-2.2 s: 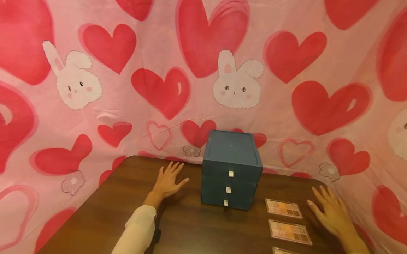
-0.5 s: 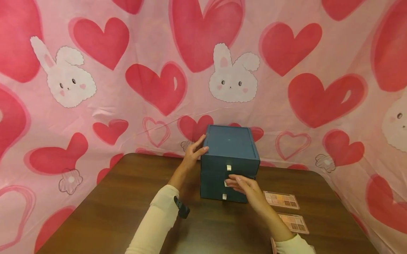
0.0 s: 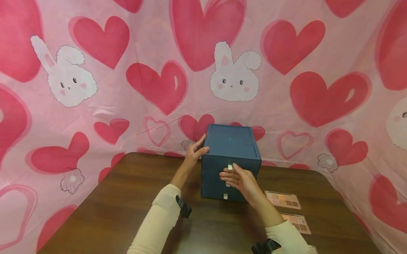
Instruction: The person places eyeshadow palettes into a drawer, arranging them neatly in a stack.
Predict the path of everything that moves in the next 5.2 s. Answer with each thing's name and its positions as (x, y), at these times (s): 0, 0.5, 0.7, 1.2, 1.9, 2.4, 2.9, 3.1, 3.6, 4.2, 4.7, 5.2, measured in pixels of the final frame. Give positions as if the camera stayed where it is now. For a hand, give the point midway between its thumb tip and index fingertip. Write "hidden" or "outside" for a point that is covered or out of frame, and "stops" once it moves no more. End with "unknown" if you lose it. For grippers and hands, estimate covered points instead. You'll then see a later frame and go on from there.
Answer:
blue plastic drawer with white pull tab: (231, 164) (231, 164) (231, 164) (232, 171) (233, 182) (232, 188) stops
right hand: (228, 168) (225, 171) (226, 174) (225, 184) (225, 203) (226, 217) (227, 219) (226, 221) (266, 227) (305, 190) (296, 199) (292, 203)

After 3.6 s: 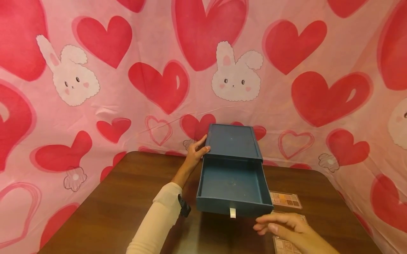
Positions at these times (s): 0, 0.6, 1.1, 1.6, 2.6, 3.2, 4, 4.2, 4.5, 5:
eyeshadow palette in peach and brown shades: (284, 200) (284, 200) (284, 200) (284, 199) (285, 199) (287, 194) (289, 189) (289, 186) (289, 183) (285, 179)
right hand: (267, 225) (306, 189) (297, 198) (293, 203) (294, 203) (297, 197) (301, 193) (301, 190) (302, 188) (298, 183)

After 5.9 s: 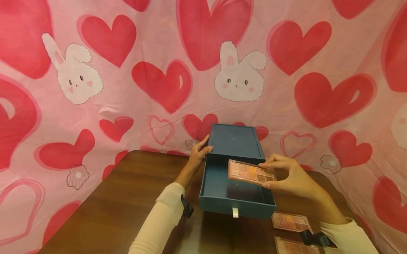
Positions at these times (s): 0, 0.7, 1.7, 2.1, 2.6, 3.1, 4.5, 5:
eyeshadow palette in peach and brown shades: (252, 174) (234, 178) (224, 184) stops
right hand: (263, 178) (243, 180) (230, 186) (233, 187) (248, 184) (278, 183) (303, 226) (302, 227)

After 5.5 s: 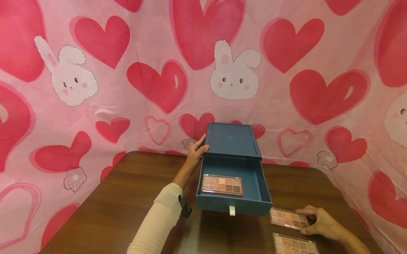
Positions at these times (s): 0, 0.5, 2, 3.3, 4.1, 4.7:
eyeshadow palette in pink and brown shades: (290, 219) (291, 218) (299, 192) (245, 177) (226, 180) (222, 182)
right hand: (300, 224) (301, 223) (314, 198) (255, 181) (235, 184) (230, 185)

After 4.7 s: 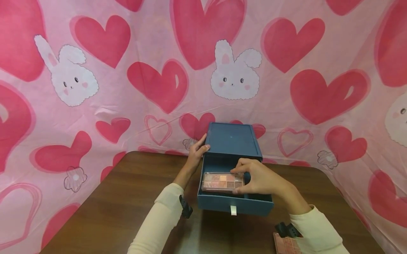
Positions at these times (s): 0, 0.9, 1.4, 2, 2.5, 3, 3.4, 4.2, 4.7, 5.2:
beige eyeshadow palette with lettering: (287, 245) (287, 245) (287, 245) (287, 245) (287, 245) (287, 245) (295, 244) (297, 244) (299, 240) (300, 224)
right hand: (231, 185) (245, 177) (269, 182) (287, 207) (301, 228) (304, 249) (303, 249) (307, 249) (310, 243) (309, 228)

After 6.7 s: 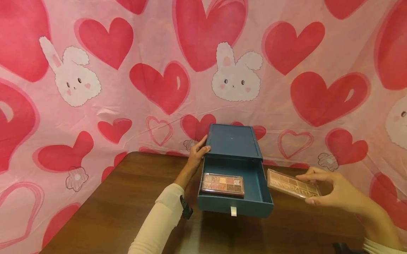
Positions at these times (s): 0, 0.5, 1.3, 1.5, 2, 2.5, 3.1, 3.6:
beige eyeshadow palette with lettering: (293, 186) (272, 180) (238, 176) (233, 178) (224, 182) stops
right hand: (304, 191) (281, 184) (245, 180) (239, 182) (231, 185) (234, 181) (254, 193) (235, 229)

